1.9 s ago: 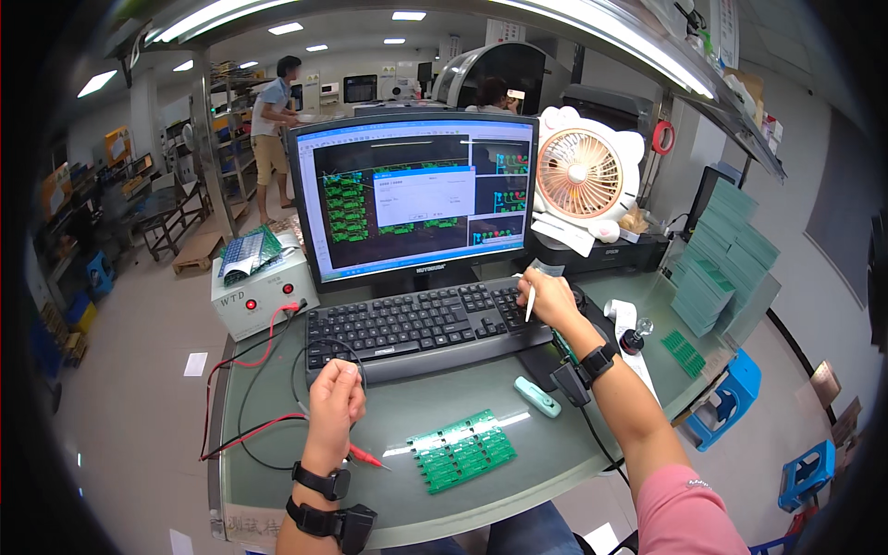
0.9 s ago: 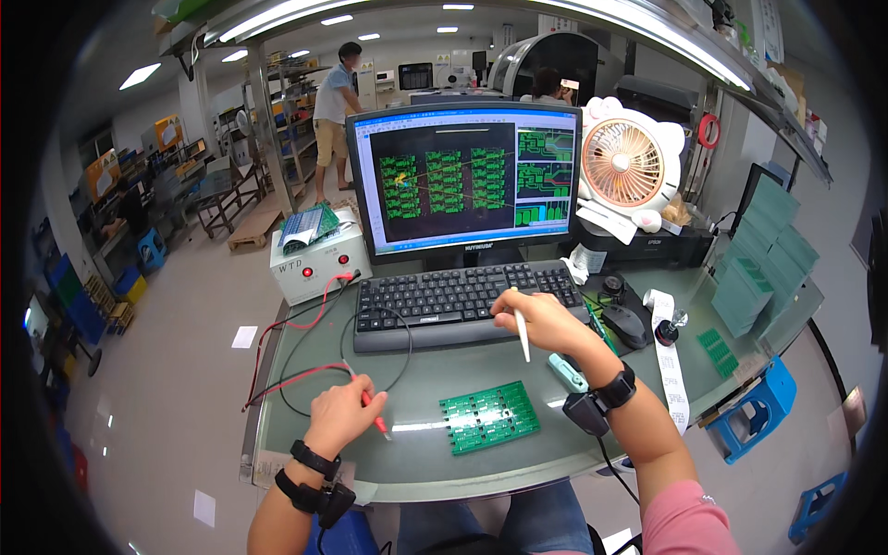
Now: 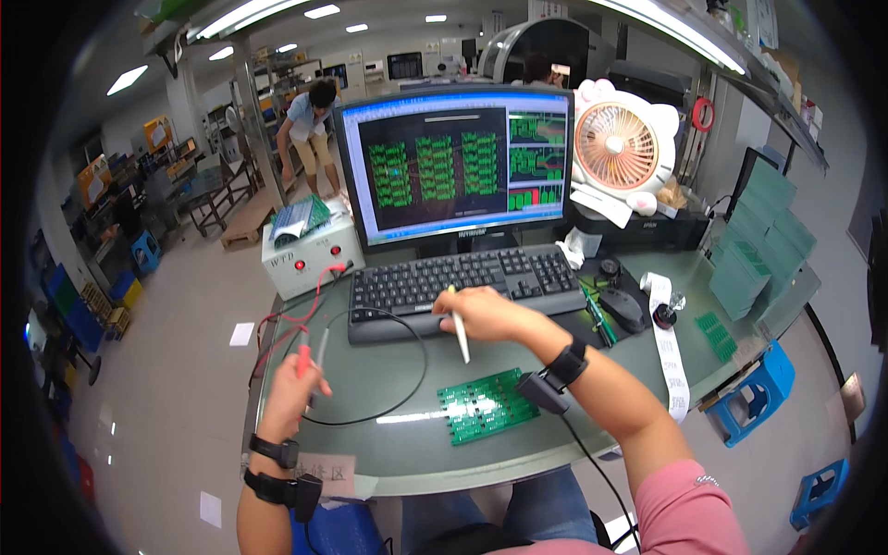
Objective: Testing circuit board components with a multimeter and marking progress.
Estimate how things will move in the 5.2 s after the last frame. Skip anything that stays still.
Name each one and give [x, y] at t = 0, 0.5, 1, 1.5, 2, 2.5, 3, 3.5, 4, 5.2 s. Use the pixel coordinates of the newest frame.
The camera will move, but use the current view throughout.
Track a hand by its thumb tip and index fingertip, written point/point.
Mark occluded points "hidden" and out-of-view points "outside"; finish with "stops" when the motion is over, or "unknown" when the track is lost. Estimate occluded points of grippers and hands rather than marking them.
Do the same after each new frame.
white craft knife with yellow collar: [459, 327] [477, 417] [528, 367] [536, 398] [537, 399] [537, 399] [594, 336] [610, 333] [521, 370] [495, 400]
red and grey test probes: [308, 358] [333, 312] [343, 316] [352, 324] [362, 322] [362, 322] [354, 330] [352, 329] [382, 375] [389, 354]
green circuit board panel: [488, 405] [476, 405] [464, 388] [472, 414] [471, 416] [469, 414] [468, 408] [468, 408] [467, 414] [473, 408]
black marker pen: hidden hidden hidden hidden hidden hidden hidden hidden [504, 356] [485, 389]
left hand: [318, 367]/[320, 364] [319, 293]/[341, 306] [346, 306]/[362, 313] [351, 311]/[369, 331] [355, 309]/[372, 322] [362, 313]/[376, 322] [353, 318]/[353, 346] [361, 318]/[370, 347] [403, 376]/[436, 411] [422, 367]/[426, 383]
right hand: [443, 326]/[442, 312] [478, 446]/[449, 401] [501, 412]/[499, 365] [522, 436]/[514, 400] [527, 435]/[515, 404] [527, 434]/[515, 404] [566, 325]/[563, 318] [606, 329]/[614, 314] [483, 369]/[492, 355] [474, 436]/[468, 393]

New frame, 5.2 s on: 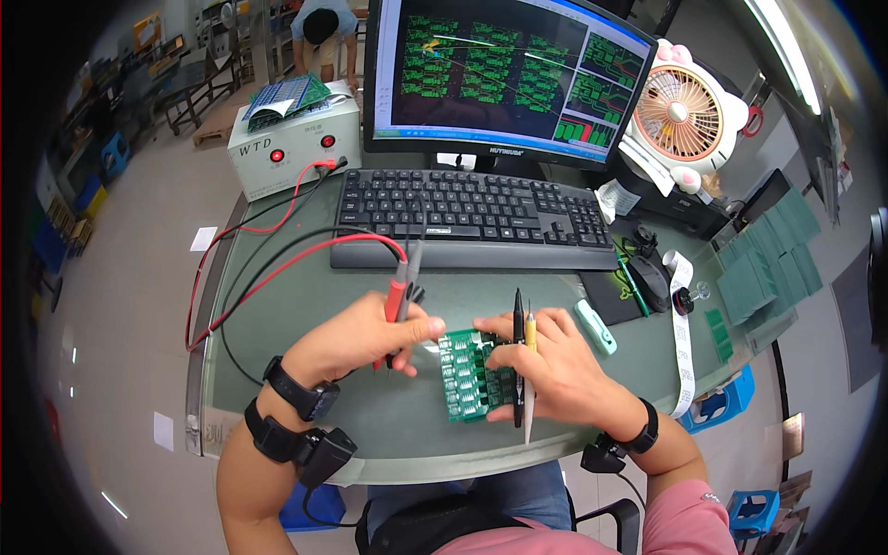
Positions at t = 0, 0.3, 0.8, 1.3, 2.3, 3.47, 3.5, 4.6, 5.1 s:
white craft knife with yellow collar: [530, 375] [568, 386] [529, 377] [534, 378] [522, 362] [587, 380] [584, 380] [601, 367] [544, 384]
red and grey test probes: [401, 298] [412, 299] [415, 299] [416, 300] [399, 282] [428, 372] [429, 372] [423, 369] [406, 373]
green circuit board panel: [488, 375] [485, 362] [482, 364] [483, 367] [480, 355] [483, 388] [483, 388] [483, 390] [495, 394]
black marker pen: [519, 358] [551, 372] [522, 368] [526, 368] [505, 337] [569, 359] [567, 362] [575, 343] [509, 338]
left hand: [439, 319]/[436, 338] [447, 336]/[427, 353] [444, 338]/[424, 352] [446, 339]/[424, 356] [441, 316]/[430, 339] [460, 374]/[453, 412] [460, 375]/[453, 412] [458, 371]/[452, 411] [438, 376]/[439, 414]
right hand: [495, 416]/[498, 361] [510, 392]/[499, 346] [480, 373]/[494, 364] [485, 374]/[496, 366] [493, 403]/[490, 341] [544, 364]/[551, 362] [540, 369]/[549, 366] [552, 349]/[554, 347] [497, 357]/[494, 346]

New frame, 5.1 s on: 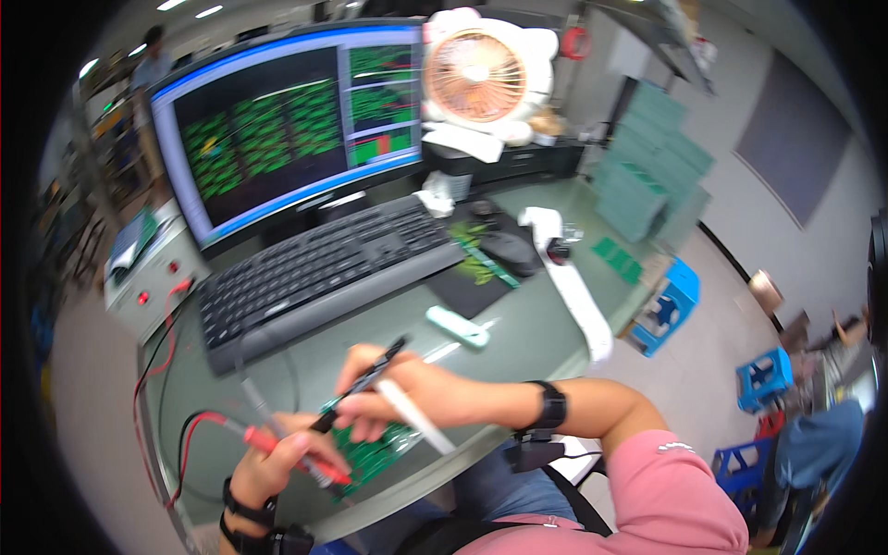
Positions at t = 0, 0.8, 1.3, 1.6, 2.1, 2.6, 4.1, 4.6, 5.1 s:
white craft knife with yellow collar: [407, 409] [404, 325] [473, 401] [464, 410] [465, 416] [468, 416] [414, 400] [681, 195] [654, 239]
red and grey test probes: [287, 444] [308, 450] [327, 448] [326, 445] [330, 444] [331, 441] [253, 394] stops
green circuit board panel: [372, 447] [372, 447] [375, 419] [372, 416] [369, 419] [368, 419] [382, 420] [661, 170] [653, 179]
black marker pen: [365, 379] [362, 319] [393, 321] stops
left hand: [304, 439]/[339, 466] [319, 437]/[346, 459] [352, 442]/[385, 465] [352, 440]/[390, 462] [357, 439]/[393, 460] [359, 437]/[392, 458] [260, 371]/[259, 391] [265, 390]/[262, 411] [262, 390]/[257, 419]
right hand: [346, 404]/[347, 394] [373, 323]/[389, 304] [434, 412]/[423, 404] [426, 416]/[418, 404] [424, 421]/[430, 408] [426, 419]/[433, 409] [430, 443]/[399, 394] [662, 195]/[683, 186] [642, 223]/[643, 222]

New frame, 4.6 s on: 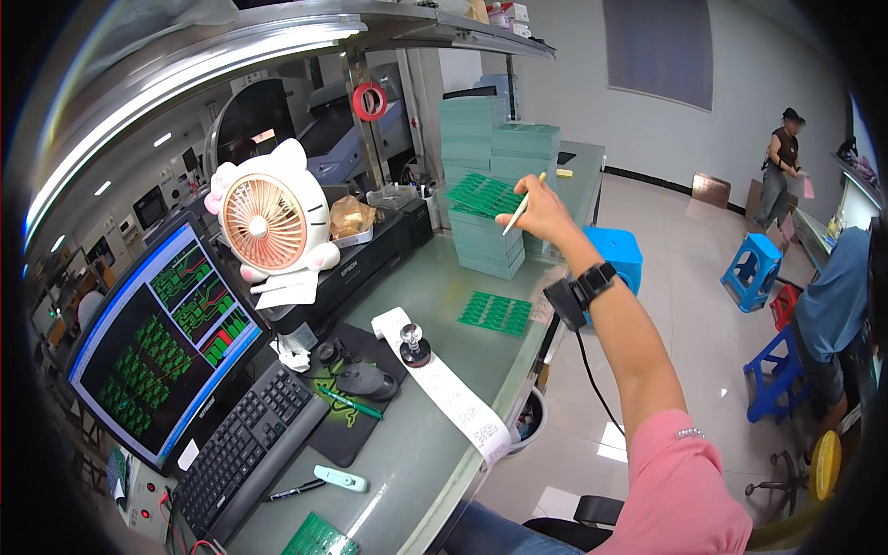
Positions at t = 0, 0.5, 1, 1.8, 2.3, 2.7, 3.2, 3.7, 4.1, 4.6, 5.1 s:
white craft knife with yellow collar: [523, 205] [512, 278] [527, 414] [501, 374] [469, 322] [408, 289] [405, 307] [444, 308] [422, 318] [386, 304] [459, 310]
round black stamp with clear knob: [413, 347] [413, 347] [413, 347] [413, 347] [413, 347] [413, 347] [413, 347] [413, 347] [410, 338] [382, 316] [386, 313]
left hand: outside outside [416, 525]/[398, 527] [500, 449]/[483, 408] [501, 450]/[484, 407] [501, 449]/[482, 406] [434, 399]/[421, 391] [459, 410]/[440, 386] [466, 421]/[446, 391] [469, 428]/[449, 395] [459, 471]/[445, 440]
right hand: [500, 222]/[521, 193] [487, 271]/[492, 266] [502, 428]/[498, 414] [479, 388]/[479, 381] [442, 319]/[438, 313] [387, 306]/[392, 298] [393, 322]/[395, 313] [421, 321]/[420, 311] [402, 335]/[398, 320] [377, 317]/[373, 298] [437, 316]/[431, 278]

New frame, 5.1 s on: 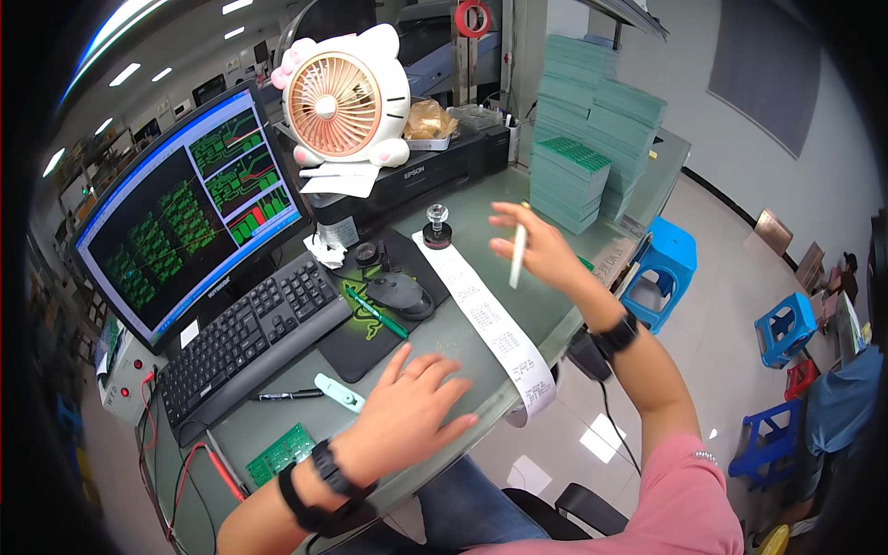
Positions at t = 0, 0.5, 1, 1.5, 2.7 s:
white craft knife with yellow collar: [519, 247] [434, 457] [283, 357] [289, 365] [291, 374]
red and grey test probes: [228, 470] [228, 470] [222, 476] [150, 441] [162, 440]
left hand: [470, 421]/[465, 382] [199, 492]/[205, 506] [237, 468]/[229, 487] [145, 425]/[156, 436] [167, 439]/[169, 420]
right hand: [495, 246]/[498, 206] [399, 460]/[376, 402] [253, 349]/[244, 320] [263, 355]/[254, 332] [269, 365]/[257, 348]

